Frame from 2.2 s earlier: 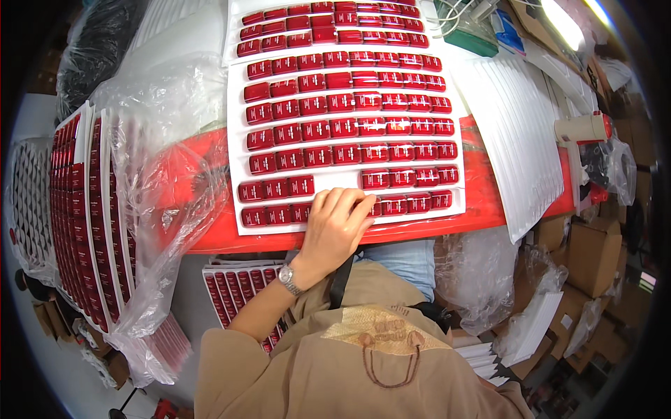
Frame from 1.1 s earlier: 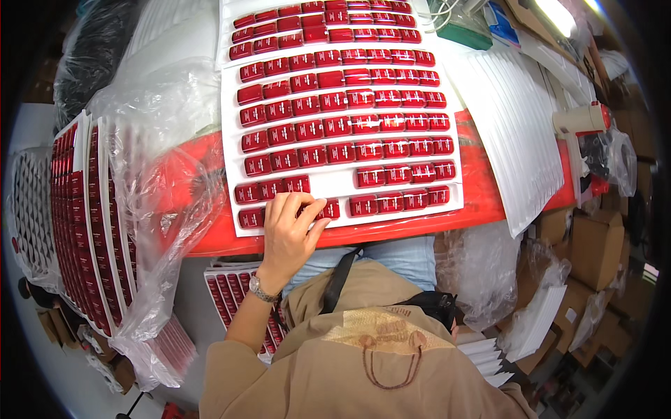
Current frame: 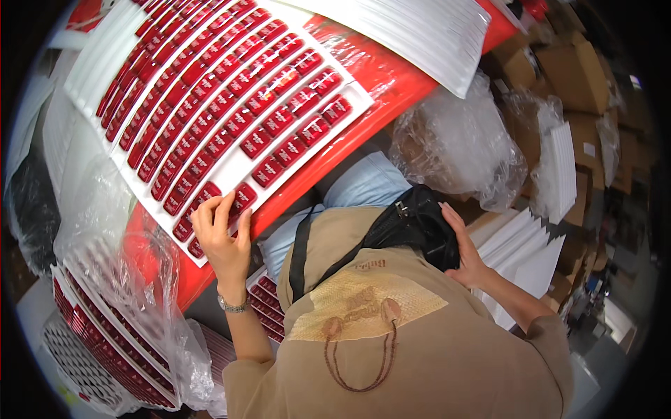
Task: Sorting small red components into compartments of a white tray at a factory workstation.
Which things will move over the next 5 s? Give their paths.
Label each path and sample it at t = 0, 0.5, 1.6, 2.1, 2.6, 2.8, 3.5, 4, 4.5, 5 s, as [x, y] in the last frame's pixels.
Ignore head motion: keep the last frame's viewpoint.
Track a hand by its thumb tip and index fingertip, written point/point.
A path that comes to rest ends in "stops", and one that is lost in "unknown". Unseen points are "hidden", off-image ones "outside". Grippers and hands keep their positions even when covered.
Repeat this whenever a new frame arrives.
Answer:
glossy red cap: [210, 192] [210, 192] [210, 192] [210, 192] [210, 192] [209, 197] [219, 182] [230, 169] stops
glossy red cap: [229, 216] [229, 216] [229, 216] [229, 216] [229, 216] [229, 216] [229, 216] [230, 211] [254, 211] [236, 206]
left hand: [244, 212]/[230, 194] [247, 214]/[231, 196] [257, 204]/[240, 190] [268, 206]/[243, 194] [221, 204]/[199, 189] [221, 208]/[202, 197] [229, 189]/[212, 179] [236, 227]/[216, 212] [253, 228]/[232, 212] [206, 217]/[187, 203]
right hand: [450, 262]/[447, 204] [431, 254]/[429, 206] [468, 55]/[471, 41] [271, 199]/[259, 182] [437, 27]/[433, 18] [299, 118]/[286, 113] [439, 17]/[442, 6] [400, 12]/[394, 12] [275, 170]/[262, 132] [417, 5]/outside

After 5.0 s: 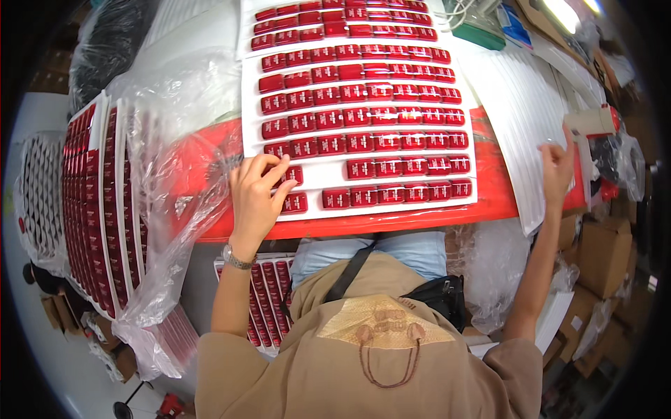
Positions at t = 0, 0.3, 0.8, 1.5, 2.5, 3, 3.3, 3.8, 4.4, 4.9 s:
glossy red cap: [290, 176] [309, 174] [318, 174] [333, 171] stops
glossy red cap: [294, 202] [302, 204] [316, 207] [336, 212] [316, 183] [308, 172] stops
glossy red cap: [262, 179] [262, 179] [262, 179] [262, 179] [312, 192] [283, 177] stops
glossy red cap: [267, 204] [267, 204] [267, 204] [267, 204] [267, 204] [267, 204] [265, 206] [345, 174] [309, 197] [301, 203]
left hand: [293, 185]/[288, 161] [313, 187]/[305, 167] [320, 183]/[317, 163] [334, 227]/[327, 200] [321, 202]/[310, 177] [282, 189]/[278, 169] [269, 211]/[264, 190] [347, 191]/[333, 166] [317, 213]/[302, 192] [223, 158]/[214, 140]
right hand: [541, 149]/[546, 133] [376, 147]/[363, 126] [554, 165]/[562, 152] [412, 180]/[414, 166] [431, 170]/[430, 151] [556, 169]/[568, 165] [548, 181]/[555, 176] [388, 138]/[385, 121] [324, 197]/[313, 181] [425, 135]/[434, 130]

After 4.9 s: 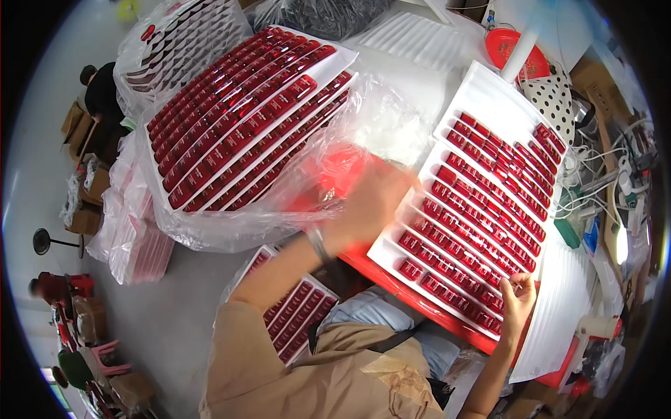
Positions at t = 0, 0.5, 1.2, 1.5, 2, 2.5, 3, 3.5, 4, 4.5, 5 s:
white tray of red caps: [231, 110] [231, 110] [231, 110] [231, 110] [231, 110] [236, 113] [269, 92] [473, 232] [471, 242] stops
glossy red cap: hidden [327, 39] [401, 276] [397, 258] [394, 259] [394, 259] [394, 259] hidden hidden hidden hidden
left hand: [403, 197]/[410, 181] [345, 48]/[341, 39] [400, 289]/[409, 268] [388, 264]/[402, 247] [172, 140]/[167, 126] [154, 116]/[153, 124] [156, 55]/[160, 51] [467, 118]/[458, 102] [424, 174]/[412, 161] [417, 162]/[413, 133] [530, 231]/[534, 220]
right hand: [505, 278]/[512, 278] [503, 271]/[509, 258] [413, 320]/[433, 281] [538, 299]/[537, 284] [469, 171]/[468, 156] [340, 38]/[350, 50] [445, 61]/[435, 56] [533, 319]/[540, 308] [527, 308]/[532, 294] [555, 330]/[567, 326] [557, 354]/[560, 356]

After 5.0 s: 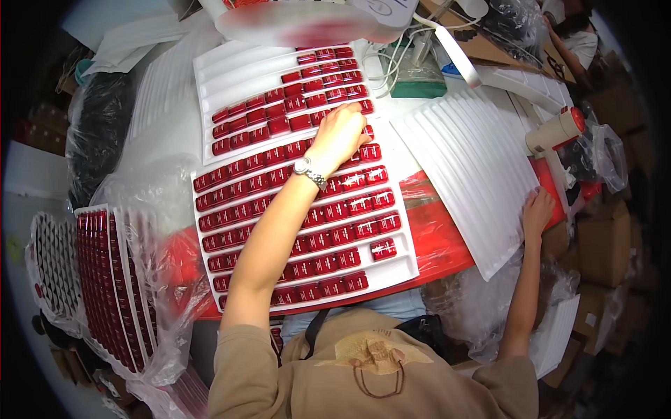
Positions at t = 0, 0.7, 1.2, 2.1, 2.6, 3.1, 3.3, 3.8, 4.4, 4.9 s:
glossy red cap: [366, 132] [390, 185] [371, 162] [366, 176] [274, 173] hidden hidden hidden hidden [214, 104]
glossy red cap: [370, 152] [370, 152] [370, 152] [385, 170] [301, 166] hidden hidden hidden [234, 94] [229, 101]
glossy red cap: [376, 174] [376, 174] [376, 174] [376, 174] [324, 161] [265, 78] [258, 91] [254, 85] [250, 93] [250, 93]
left hand: [368, 137]/[363, 124] [388, 203]/[387, 171] [380, 168]/[379, 148] [381, 181]/[382, 163] [319, 168]/[309, 149] [261, 88]/[260, 76] [251, 98]/[253, 85] [256, 93]/[245, 85] [232, 98]/[229, 91] [221, 97]/[219, 96]
right hand: [534, 193]/[541, 191] [421, 171]/[418, 163] [499, 170]/[501, 159] [534, 191]/[531, 194] [379, 146]/[389, 164] [490, 156]/[485, 159] [484, 157]/[475, 155] [474, 159]/[467, 160] [470, 170]/[465, 168] [481, 175]/[471, 172]

